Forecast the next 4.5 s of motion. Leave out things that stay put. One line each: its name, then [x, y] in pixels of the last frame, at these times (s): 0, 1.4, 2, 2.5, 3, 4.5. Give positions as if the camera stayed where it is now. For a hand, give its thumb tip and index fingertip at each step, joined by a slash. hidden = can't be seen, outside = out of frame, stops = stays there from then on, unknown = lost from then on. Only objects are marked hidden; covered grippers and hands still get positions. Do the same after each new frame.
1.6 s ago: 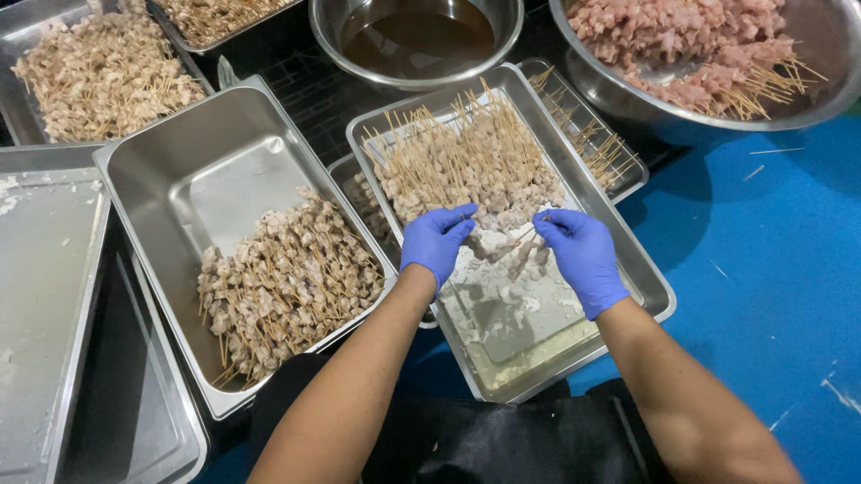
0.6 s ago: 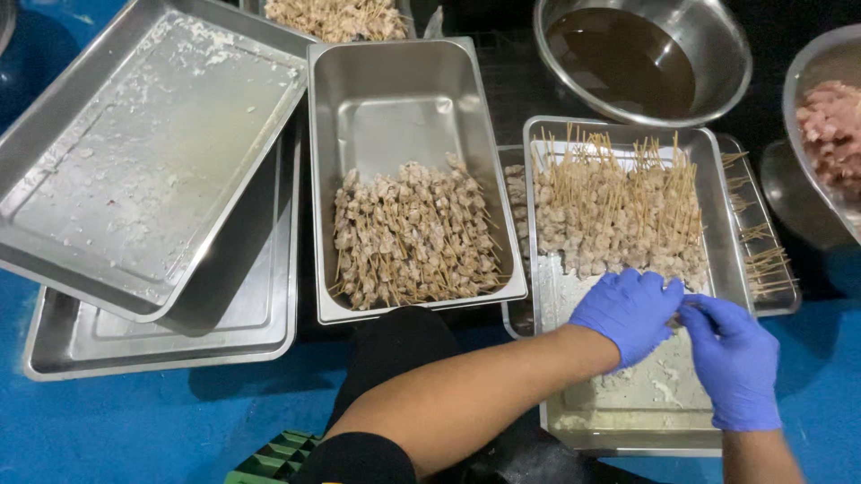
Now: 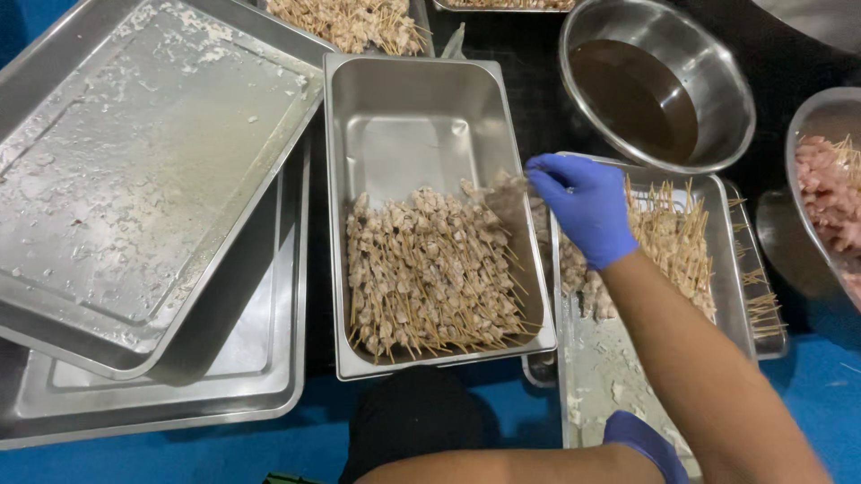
bunch of pale meat skewers: [503, 199] [476, 196] [476, 196] [476, 196] [476, 196] hidden
bunch of pale meat skewers: hidden hidden [583, 267] [593, 273] [606, 309] [607, 395]
left hand: [639, 482]/[638, 478] outside/[617, 479] outside/[624, 476] [621, 483]/[627, 470] [620, 443]/[624, 432] [606, 389]/[610, 373]
right hand: [537, 177]/[539, 163] [599, 241]/[606, 230] [576, 235]/[588, 242] [593, 240]/[597, 243] [614, 290]/[615, 279] [622, 391]/[626, 380]

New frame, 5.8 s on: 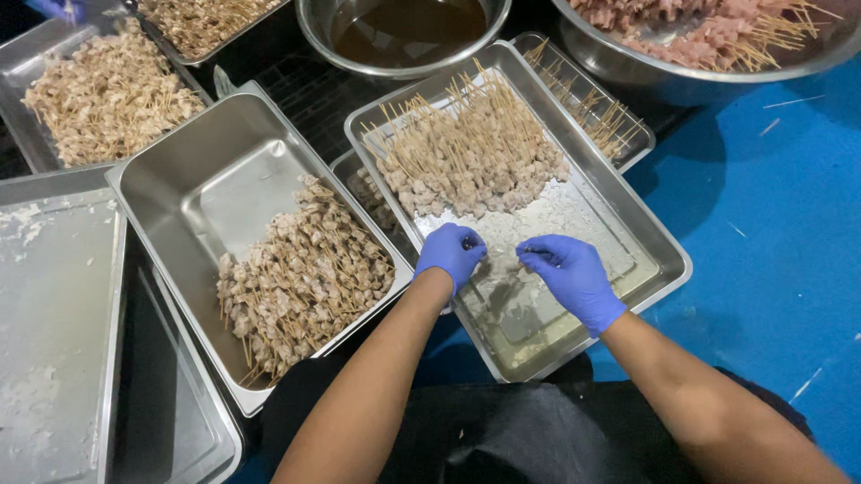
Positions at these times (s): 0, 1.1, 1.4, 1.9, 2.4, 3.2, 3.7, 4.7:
bunch of pale meat skewers: [500, 266] [491, 260] [496, 251] [495, 265] [494, 269] [483, 256] [493, 263] [493, 263]
left hand: [484, 250]/[479, 246] [471, 244]/[477, 237] [463, 233]/[465, 227] [490, 249]/[490, 243] [493, 251]/[491, 247] [460, 223]/[459, 222] [485, 243]/[486, 236] [488, 242]/[491, 229]
right hand: [524, 260]/[522, 249] [513, 244]/[510, 236] [530, 230]/[526, 221] [502, 252]/[501, 240] [500, 257]/[500, 243] [512, 245]/[512, 239] [507, 247]/[506, 234] [505, 253]/[504, 240]

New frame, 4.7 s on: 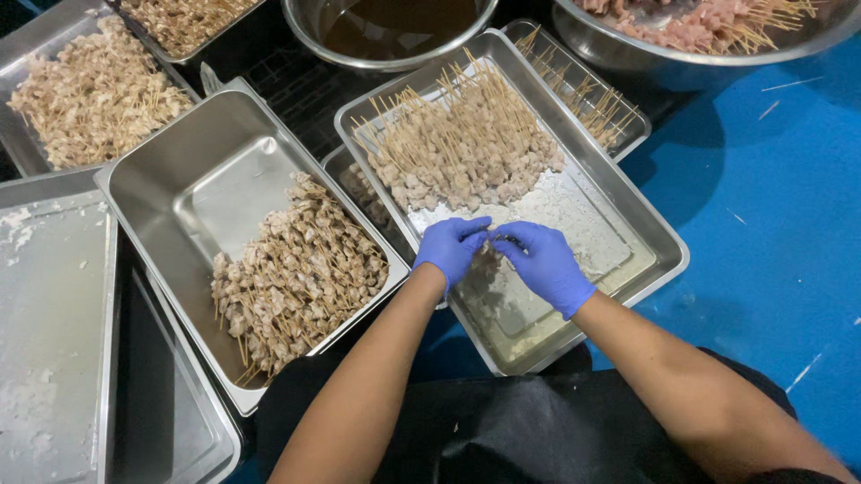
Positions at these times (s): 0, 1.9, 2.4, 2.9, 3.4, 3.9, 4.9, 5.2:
bunch of pale meat skewers: [488, 255] [222, 256] [227, 256] [210, 262] hidden hidden hidden hidden
bunch of pale meat skewers: hidden hidden hidden hidden hidden [540, 140] [551, 148] [546, 179]
right hand: [500, 245]/[498, 233] [236, 262]/[229, 264] [257, 262]/[230, 268] [229, 275]/[208, 273] [339, 173]/[332, 164] [502, 119]/[514, 84] [546, 121]/[544, 111] [575, 155]/[571, 144]

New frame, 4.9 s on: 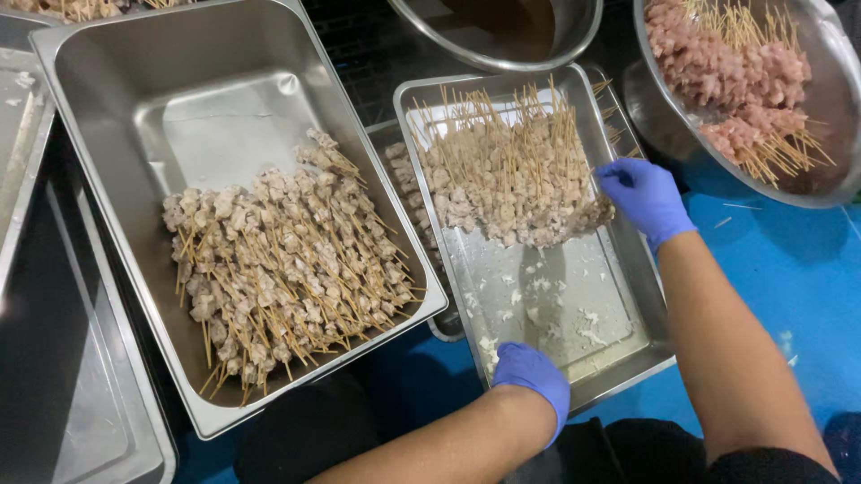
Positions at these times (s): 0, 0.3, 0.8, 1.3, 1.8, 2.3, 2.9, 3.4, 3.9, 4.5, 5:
bunch of pale meat skewers: [595, 210] [593, 244] [535, 305] [504, 297] [496, 296] [497, 285] [504, 303] [504, 301] [501, 297] [497, 295] [500, 307]
left hand: [542, 407]/[541, 392] [533, 387]/[535, 379] [537, 317]/[539, 285] [508, 295]/[500, 286] [493, 276]/[490, 266] [485, 254]/[468, 253] [504, 292]/[498, 281] [498, 291]/[496, 276] [495, 285]/[497, 271] [485, 265]/[488, 255] [494, 287]/[497, 270]
right hand: [601, 183]/[600, 172] [633, 234]/[633, 222] [552, 298]/[554, 283] [524, 296]/[522, 277] [525, 294]/[523, 285] [582, 275]/[579, 265] [524, 292]/[521, 281] [518, 296]/[518, 278] [525, 288]/[520, 279] [537, 286]/[536, 278] [509, 298]/[509, 282]

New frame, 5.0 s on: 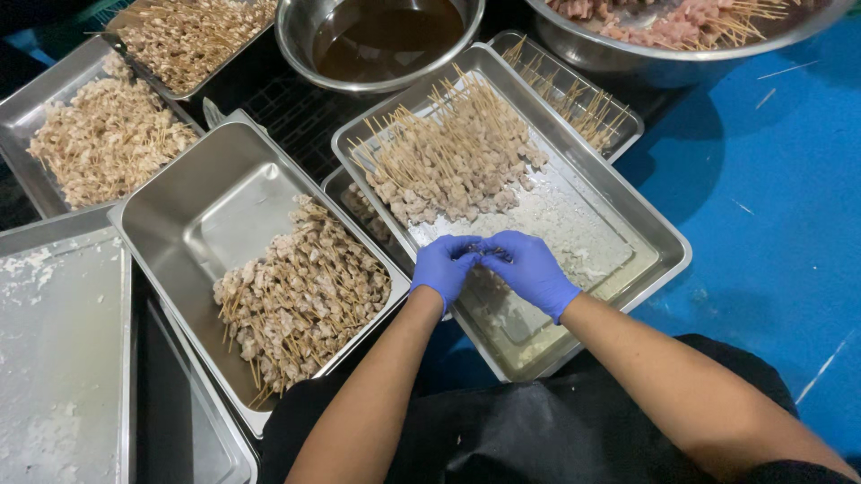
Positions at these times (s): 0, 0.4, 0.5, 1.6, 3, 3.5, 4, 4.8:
bunch of pale meat skewers: [486, 272] [489, 271] [488, 271] [475, 265] [299, 213] [279, 226] [265, 237] hidden
left hand: [476, 257]/[475, 242] [480, 257]/[478, 233] [481, 255]/[477, 239] [454, 241]/[453, 228] unknown
right hand: [483, 261]/[482, 247] [486, 257]/[485, 246] [488, 255]/[487, 243] [490, 248]/[490, 239] [343, 197]/[334, 186] [302, 224]/[292, 222] [335, 192]/[322, 185] [456, 142]/[458, 119]

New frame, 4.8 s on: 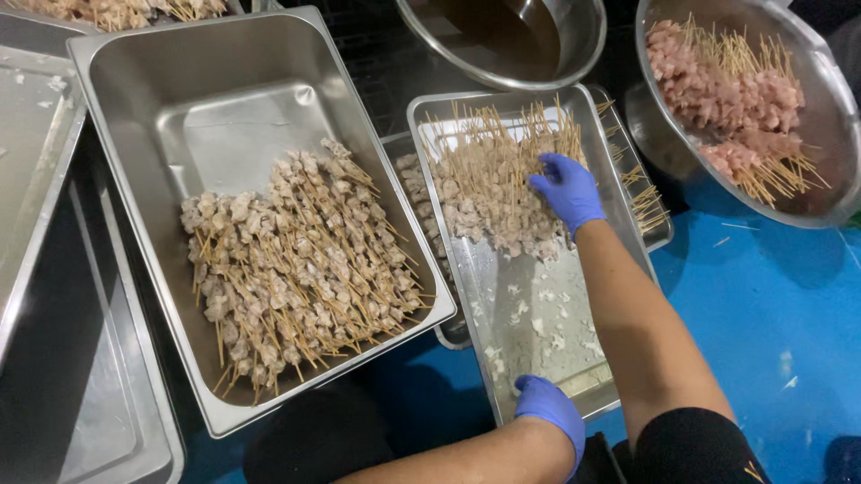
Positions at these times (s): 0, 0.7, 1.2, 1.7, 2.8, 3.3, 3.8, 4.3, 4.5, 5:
bunch of pale meat skewers: hidden [552, 209] [565, 242] [555, 319] [513, 318] [513, 321] [504, 307] [506, 307] [517, 309] [509, 312]
left hand: [567, 446]/[562, 422] [566, 436]/[562, 414] [564, 412]/[562, 390] [552, 322]/[562, 288] [519, 298]/[518, 287] [519, 294]/[514, 282] [502, 268]/[494, 261] [502, 267]/[493, 258] [521, 290]/[516, 277] [510, 284]/[509, 275]
right hand: [525, 173]/[535, 151] [533, 167]/[542, 172] [580, 215]/[581, 207] [577, 319]/[576, 305] [529, 306]/[530, 294] [520, 312]/[526, 298] [525, 314]/[527, 306] [541, 303]/[542, 298] [531, 304]/[531, 286] [525, 305]/[526, 293]

